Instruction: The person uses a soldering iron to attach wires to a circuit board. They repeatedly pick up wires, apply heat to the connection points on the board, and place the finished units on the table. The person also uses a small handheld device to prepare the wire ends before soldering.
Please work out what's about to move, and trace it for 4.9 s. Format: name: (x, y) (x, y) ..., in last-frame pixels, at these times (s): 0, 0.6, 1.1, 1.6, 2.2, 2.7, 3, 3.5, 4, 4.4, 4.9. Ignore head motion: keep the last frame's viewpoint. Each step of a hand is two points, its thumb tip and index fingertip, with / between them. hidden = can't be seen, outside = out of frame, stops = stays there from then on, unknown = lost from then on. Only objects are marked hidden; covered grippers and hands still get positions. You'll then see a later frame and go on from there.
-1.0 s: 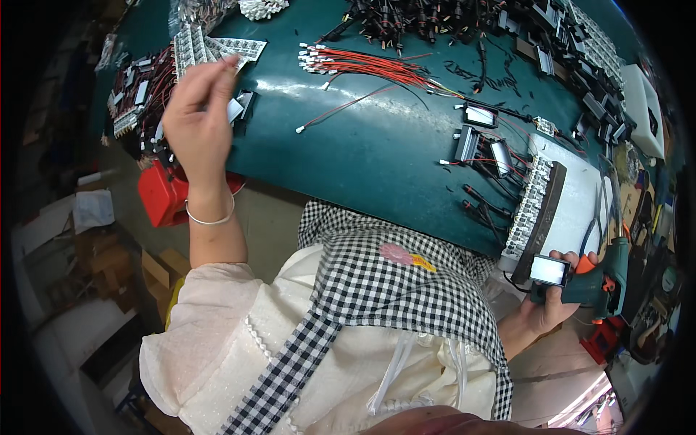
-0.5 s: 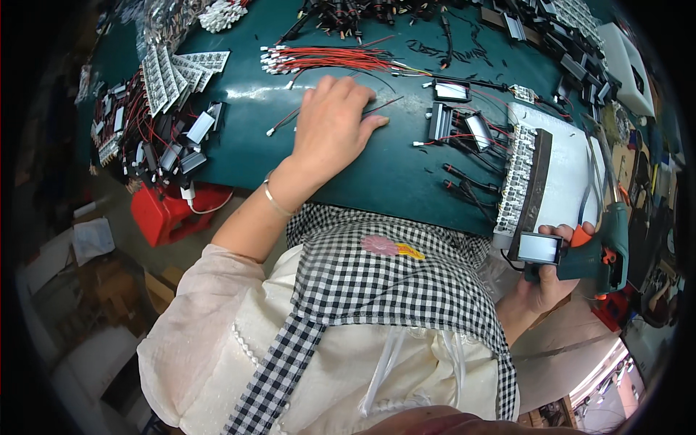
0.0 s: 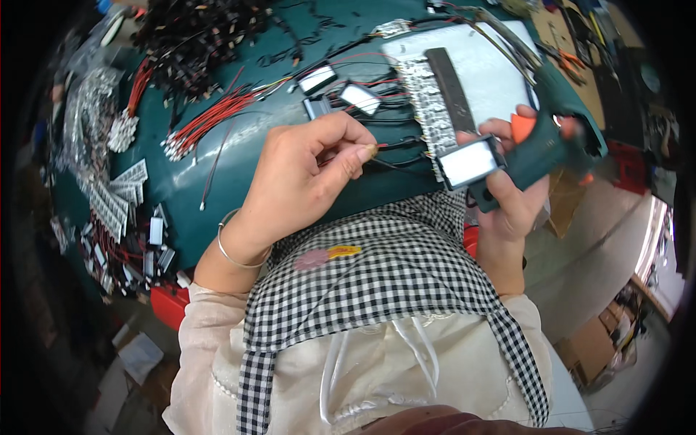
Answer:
green soldering gun: (552, 128) (556, 132) (556, 134) (549, 132) (553, 136) (552, 135) (546, 132) (540, 139) (542, 140) (507, 142) (545, 184)
black rectangular housing with silver face: (470, 163) (484, 159) (480, 159) (461, 164) (477, 162) (477, 162) (453, 164) (442, 166) (440, 167) (405, 177) (299, 123)
red and black wire with white connector: (339, 154) (393, 167) (394, 167) (425, 153) (439, 156) (435, 159) (427, 163) (414, 166) (445, 171) (441, 158) (294, 126)
left hand: (368, 147)/(365, 151) (417, 168)/(414, 172) (419, 166)/(414, 169) (425, 157)/(437, 122) (435, 156)/(432, 155) (427, 163)/(428, 161) (442, 177)/(454, 126) (448, 160)/(448, 153) (429, 169)/(436, 162) (452, 128)/(443, 120) (400, 112)/(396, 107)
right hand: (494, 172)/(520, 106) (510, 172)/(524, 112) (504, 171)/(526, 113) (490, 179)/(513, 109) (505, 175)/(521, 115) (501, 178)/(521, 115) (476, 184)/(509, 113) (460, 185)/(507, 117) (458, 185)/(505, 118) (422, 194)/(463, 125) (520, 226)/(517, 167)

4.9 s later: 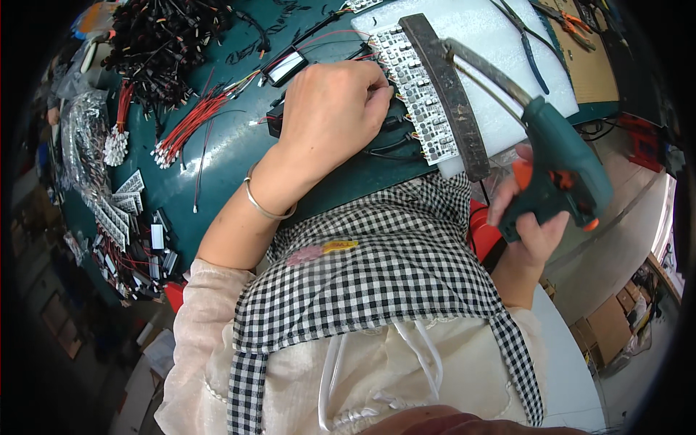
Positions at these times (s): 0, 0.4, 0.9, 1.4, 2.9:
green soldering gun: (557, 163) (548, 182) (533, 173) (527, 170) (565, 160)
red and black wire with white connector: (268, 120) (285, 134) hidden hidden hidden
right hand: (526, 215)/(523, 142) (525, 233)/(526, 173) (507, 225)/(508, 174) (481, 228)/(503, 178) (537, 212)/(537, 156)

